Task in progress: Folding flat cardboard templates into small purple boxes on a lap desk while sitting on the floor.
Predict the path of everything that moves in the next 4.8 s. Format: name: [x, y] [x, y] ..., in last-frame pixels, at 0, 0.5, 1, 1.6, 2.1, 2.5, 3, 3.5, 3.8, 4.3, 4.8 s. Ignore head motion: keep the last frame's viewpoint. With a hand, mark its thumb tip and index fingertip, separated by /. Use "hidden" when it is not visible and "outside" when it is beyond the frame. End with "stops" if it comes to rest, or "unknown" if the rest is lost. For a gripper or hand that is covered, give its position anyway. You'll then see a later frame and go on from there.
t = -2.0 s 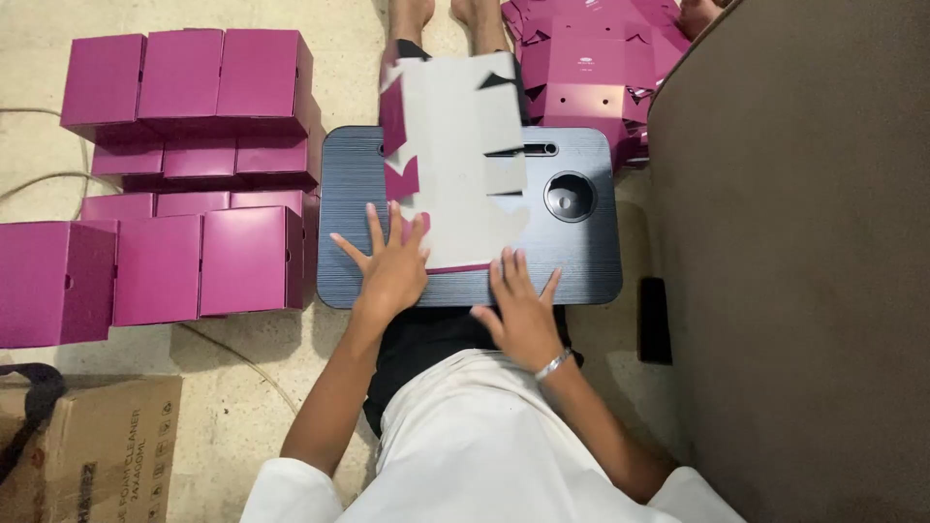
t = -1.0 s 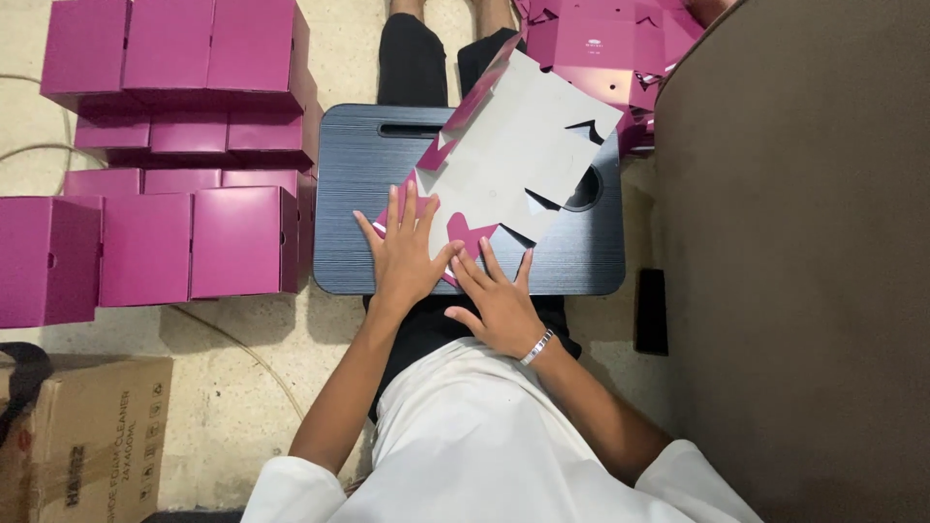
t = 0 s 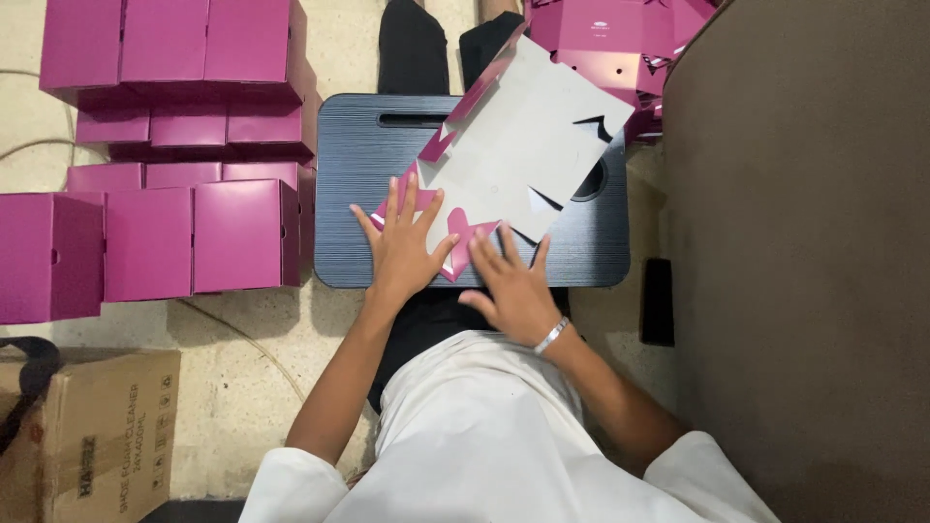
purple cardboard box: [506, 150] [495, 146] [497, 154] [491, 166] [485, 183] [470, 188] [474, 181] [463, 190] [456, 185] [452, 186] [412, 247]
left hand: [455, 237]/[441, 196] [431, 216]/[425, 192] [449, 229]/[436, 172] [456, 212]/[458, 190] [450, 213]/[455, 192] [495, 212]/[503, 181] [488, 224]/[458, 158] [482, 205]/[456, 161] [472, 219]/[478, 188] [474, 219]/[478, 184] [482, 219]/[488, 193]
right hand: [457, 299]/[470, 242] [502, 309]/[502, 277] [470, 265]/[485, 213] [450, 258]/[479, 211] [448, 282]/[463, 231] [449, 310]/[452, 284] [494, 265]/[501, 240] [488, 226]/[491, 205] [476, 257]/[469, 222] [479, 233]/[485, 197] [462, 296]/[451, 268]

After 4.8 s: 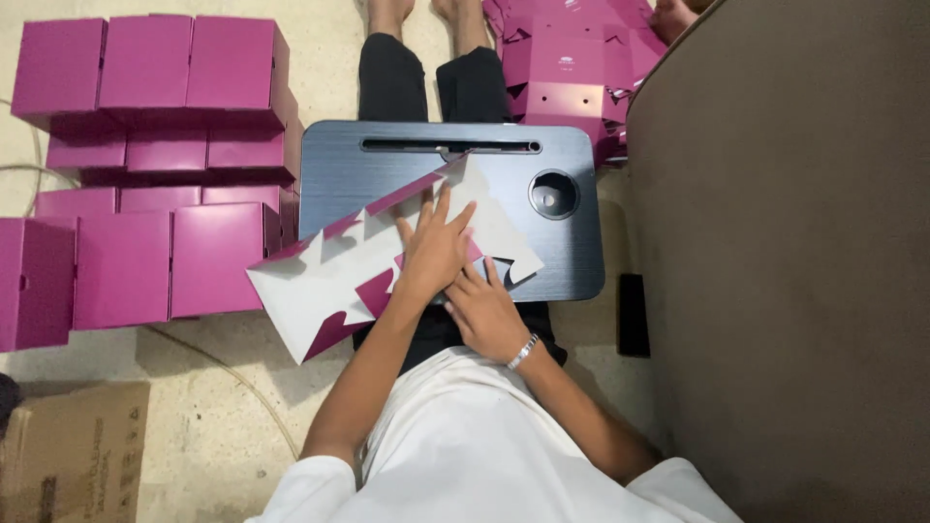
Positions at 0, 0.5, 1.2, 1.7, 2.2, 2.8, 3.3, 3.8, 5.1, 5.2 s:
purple cardboard box: [400, 259] [393, 252] [391, 253] [392, 255] [397, 260] [410, 289] [462, 246] [444, 236] [486, 223] [498, 219]
left hand: [468, 232]/[473, 207] [480, 234]/[481, 202] [464, 230]/[468, 197] [462, 235]/[469, 201] [437, 273]/[445, 259] [475, 298]/[479, 252] [438, 262]/[394, 206] [451, 261]/[416, 233] [486, 272]/[483, 253] [493, 277]/[497, 256]
right hand: [449, 307]/[438, 279] [508, 312]/[509, 275] [468, 276]/[484, 236] [475, 272]/[486, 228] [500, 261]/[507, 261] [493, 282]/[491, 285] [543, 280]/[532, 293] [538, 254]/[534, 281] [509, 269]/[509, 277] [505, 269]/[506, 276]

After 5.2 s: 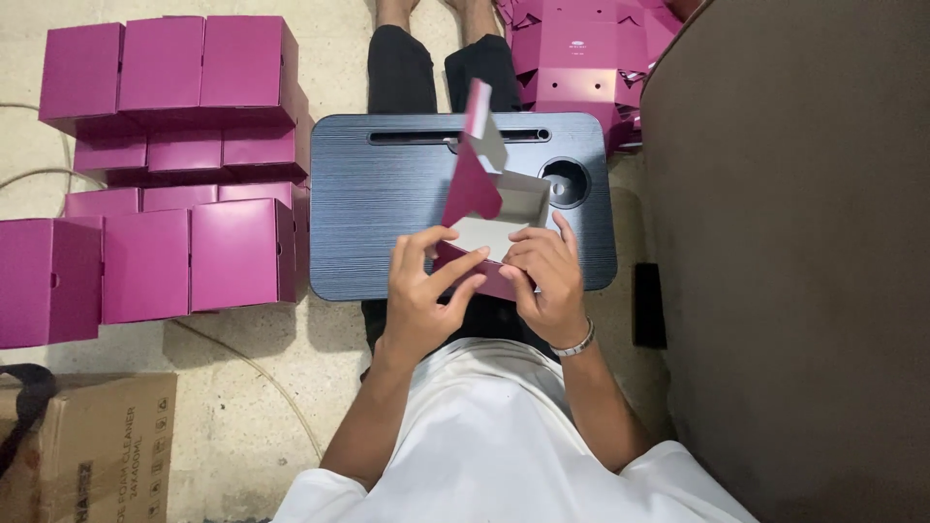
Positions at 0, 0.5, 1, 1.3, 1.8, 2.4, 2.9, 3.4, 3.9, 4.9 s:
purple cardboard box: [491, 215] [481, 196] [425, 196] [416, 189] [424, 190] [429, 184] [432, 186] [440, 189] [437, 184] [435, 196]
left hand: [487, 272]/[490, 251] [462, 260]/[435, 225] [444, 263]/[438, 243] [427, 254]/[434, 246] [433, 252]/[438, 251] [435, 259]/[436, 241] [431, 250]/[439, 244] [464, 248]/[458, 249] [439, 242]/[436, 229] [444, 260]/[441, 252]
right hand: [499, 264]/[503, 272] [523, 259]/[529, 236] [467, 292]/[461, 253] [459, 261]/[447, 241] [463, 238]/[459, 238] [483, 215]/[498, 215] [474, 226]/[488, 230] [481, 243]/[497, 245] [472, 233]/[487, 238] [476, 226]/[486, 231]

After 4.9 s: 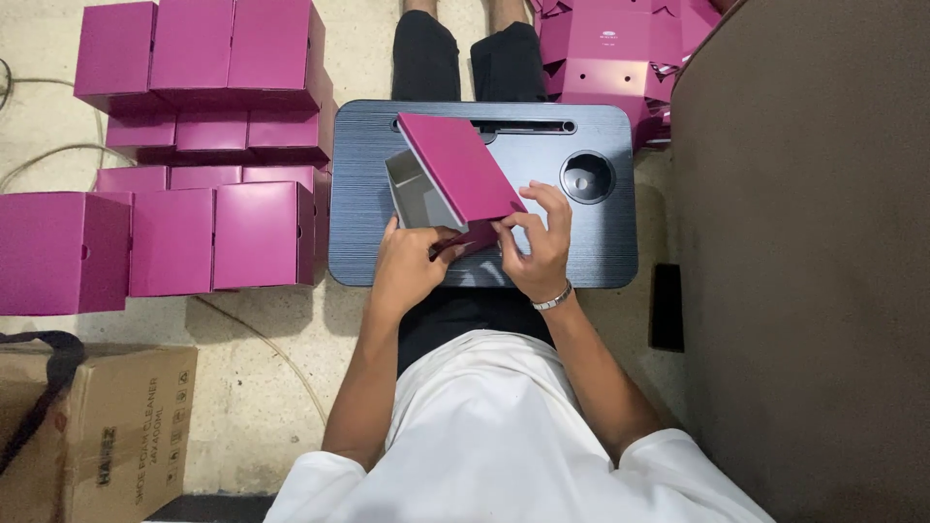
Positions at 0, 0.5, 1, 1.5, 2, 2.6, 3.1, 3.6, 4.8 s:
purple cardboard box: [452, 185] [443, 183] [431, 169] [423, 166] [419, 164] [420, 163] [445, 173] [450, 170] [464, 181]
left hand: [459, 250]/[457, 242] [475, 256]/[450, 254] [464, 226]/[468, 228] [443, 255]/[421, 219] [437, 235]/[426, 204] [443, 216]/[436, 206] [450, 230]/[424, 232] [460, 232]/[450, 209] [480, 256]/[498, 234]
right hand: [493, 217]/[503, 222] [473, 233]/[484, 237] [457, 235]/[462, 234] [454, 227]/[447, 213] [455, 225]/[450, 228] [442, 226]/[452, 221] [467, 223]/[472, 223] [467, 224]/[472, 223] [499, 237]/[501, 226]

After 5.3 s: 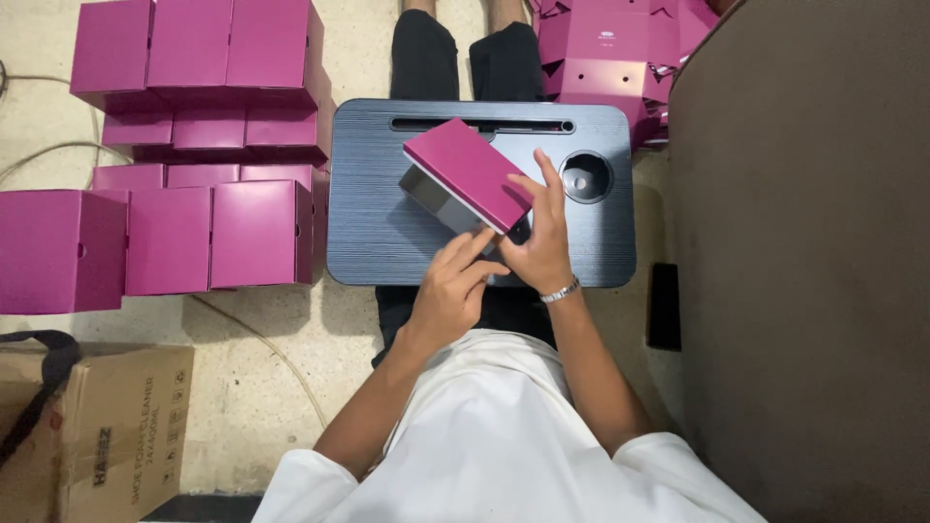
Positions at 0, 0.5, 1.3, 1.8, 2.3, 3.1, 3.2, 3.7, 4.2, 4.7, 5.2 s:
purple cardboard box: [465, 179] [471, 226] [478, 232] [476, 228] [475, 219] [477, 205] [476, 202] [473, 213] [456, 210] [431, 234] [375, 216]
left hand: [485, 270]/[507, 272] [424, 216]/[400, 174] [415, 211]/[409, 211] [411, 209]/[408, 211] [409, 212]/[404, 213] [427, 231]/[411, 185] [440, 239]/[431, 193] [441, 249]/[433, 229] [450, 266]/[426, 183] [441, 302]/[421, 190] [414, 258]/[384, 162]
right hand: [489, 222]/[507, 172] [529, 189]/[511, 180] [541, 201]/[516, 191] [548, 184]/[532, 162] [533, 226]/[560, 161] [521, 236]/[549, 193] [513, 247]/[540, 190] [513, 244]/[519, 241] [500, 240]/[508, 194] [465, 235]/[459, 192] [444, 228]/[438, 191]

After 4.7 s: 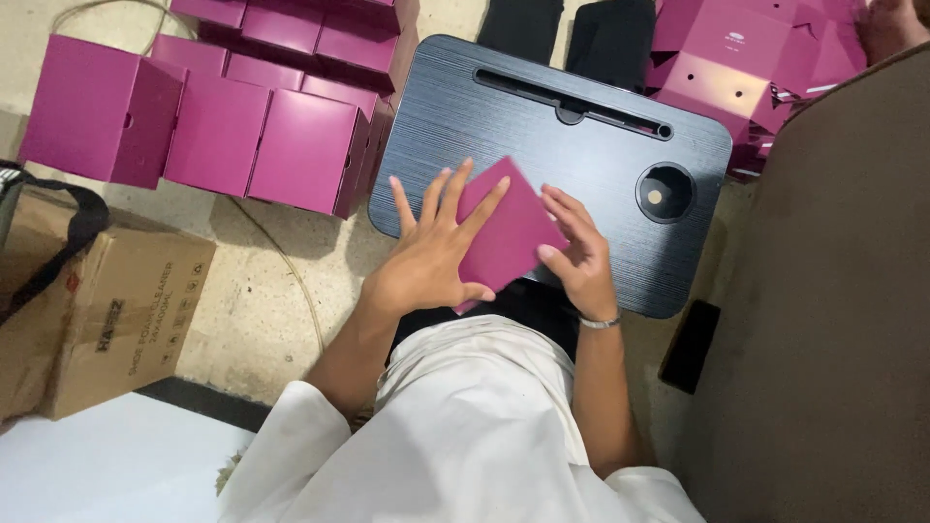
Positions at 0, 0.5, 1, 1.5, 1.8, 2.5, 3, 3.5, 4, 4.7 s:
purple cardboard box: [497, 232] [445, 197] [218, 126] [184, 137] [195, 140] [206, 135] [192, 140] [194, 136] [197, 136] [207, 110]
purple cardboard box: [100, 112] [100, 112] [100, 112] [100, 112] [100, 112] [112, 75] [113, 80] [248, 142] stops
left hand: [485, 304]/[502, 183] [470, 250]/[472, 142] [256, 163]/[202, 54] [216, 168]/[161, 78] [223, 142]/[158, 78] [179, 81]/[105, 60] [138, 109]/outside [129, 95]/[84, 110] [170, 111]/[137, 102] [246, 123]/[171, 62]
right hand: [533, 245]/[540, 195] [512, 230]/[517, 187] [518, 228]/[513, 197] [514, 228]/[509, 198] [515, 226]/[509, 198] [515, 227]/[509, 201] [515, 228]/[509, 202] [513, 227]/[507, 202] [517, 227]/[510, 202] [521, 228]/[514, 201]

